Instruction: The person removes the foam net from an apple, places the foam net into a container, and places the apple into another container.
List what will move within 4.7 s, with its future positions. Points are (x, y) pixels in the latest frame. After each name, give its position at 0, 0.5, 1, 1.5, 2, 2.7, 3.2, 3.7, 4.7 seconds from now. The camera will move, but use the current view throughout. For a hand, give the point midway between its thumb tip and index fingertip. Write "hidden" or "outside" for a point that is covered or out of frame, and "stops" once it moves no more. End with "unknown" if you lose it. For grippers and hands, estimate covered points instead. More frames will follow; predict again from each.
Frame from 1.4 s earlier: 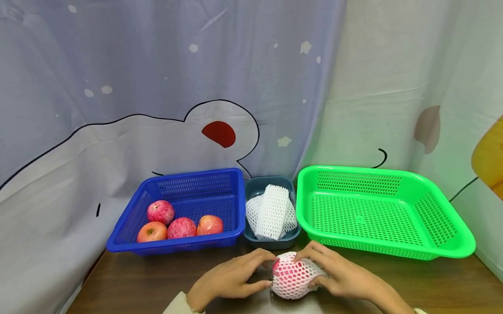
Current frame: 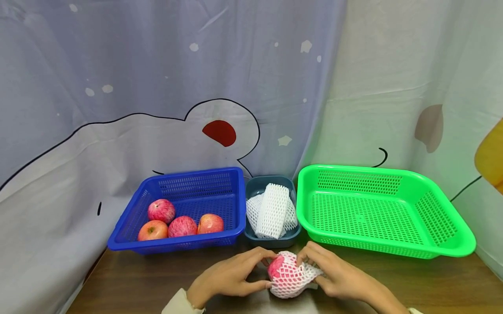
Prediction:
red apple: (287, 276) (285, 275) (282, 277) (281, 277) (279, 277) (276, 278) (276, 278) (274, 281) (272, 280)
white foam net: (295, 276) (293, 275) (292, 277) (291, 278) (290, 279) (289, 281) (291, 282) (292, 285) (301, 283)
left hand: (274, 269) (274, 268) (274, 269) (274, 270) (275, 271) (276, 273) (276, 274) (278, 278) (278, 280)
right hand: (307, 269) (306, 269) (303, 270) (302, 271) (299, 274) (296, 273) (297, 275) (297, 280) (311, 278)

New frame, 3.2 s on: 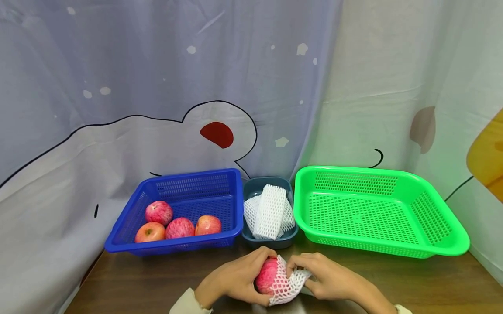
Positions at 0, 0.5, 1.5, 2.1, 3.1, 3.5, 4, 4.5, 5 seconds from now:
red apple: (273, 279) (272, 281) (269, 281) (268, 279) (264, 270) (263, 268) (260, 267) stops
white foam net: (288, 283) (289, 286) (298, 283) (302, 278) (308, 264) (309, 256) (306, 246) (304, 235) (297, 224)
left hand: (274, 275) (276, 278) (275, 281) (276, 277) (269, 269) (268, 267) (267, 268) (265, 264) unknown
right hand: (295, 276) (294, 281) (308, 278) (309, 269) (314, 253) (318, 245) (316, 236) (313, 227) (307, 216)

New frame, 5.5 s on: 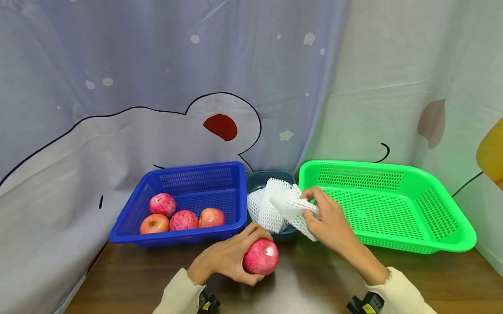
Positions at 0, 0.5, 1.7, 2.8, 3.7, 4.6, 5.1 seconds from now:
white foam net: (293, 208) (285, 199) (272, 187) (269, 189) (260, 190) (263, 202) (263, 202)
right hand: (304, 204) (296, 196) (279, 186) (275, 184) (263, 184) (266, 203) (268, 200)

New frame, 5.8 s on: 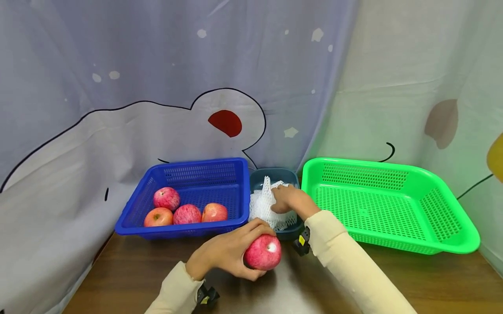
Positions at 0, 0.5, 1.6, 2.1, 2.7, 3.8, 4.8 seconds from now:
red apple: (263, 252) (263, 254) (261, 248) (259, 244) (258, 236) (256, 224) (247, 214)
left hand: (270, 254) (270, 255) (267, 248) (264, 244) (265, 236) (263, 223) (255, 211)
right hand: (272, 198) (277, 198) (282, 203) (283, 208) (283, 211) (282, 221) (280, 227)

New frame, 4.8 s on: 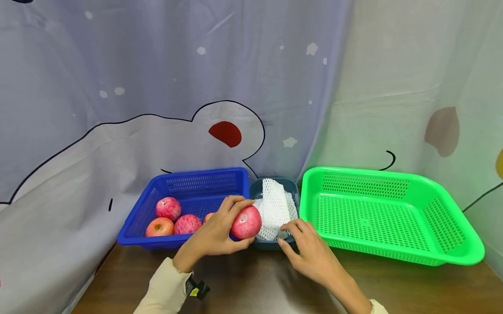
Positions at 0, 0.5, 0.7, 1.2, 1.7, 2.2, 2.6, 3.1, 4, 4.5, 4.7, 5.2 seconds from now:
red apple: (245, 222) (242, 215) (241, 213) (236, 207) (231, 199) (227, 194) (227, 193) (226, 189) (228, 192) (230, 196) stops
left hand: (254, 219) (250, 212) (248, 210) (244, 205) (239, 198) (235, 195) (234, 192) (234, 189) (236, 191) (239, 195) (239, 197) (237, 200)
right hand: (279, 235) (276, 241) (273, 243) (273, 246) (269, 249) (269, 251) (270, 251) (270, 252) (271, 255) stops

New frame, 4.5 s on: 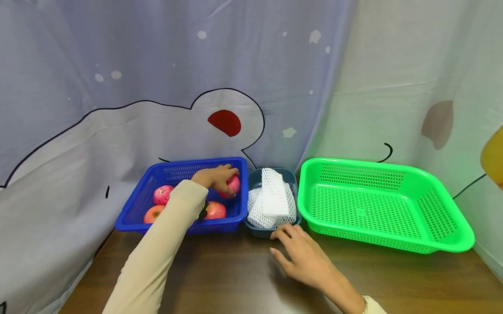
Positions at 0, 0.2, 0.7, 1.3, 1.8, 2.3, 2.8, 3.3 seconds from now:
left hand: (237, 185) (237, 188) (235, 190) (233, 191) (236, 185) (233, 179) (234, 173) (239, 166)
right hand: (271, 243) (271, 244) (271, 244) (271, 244) (274, 235) (277, 225) (278, 214) (278, 209)

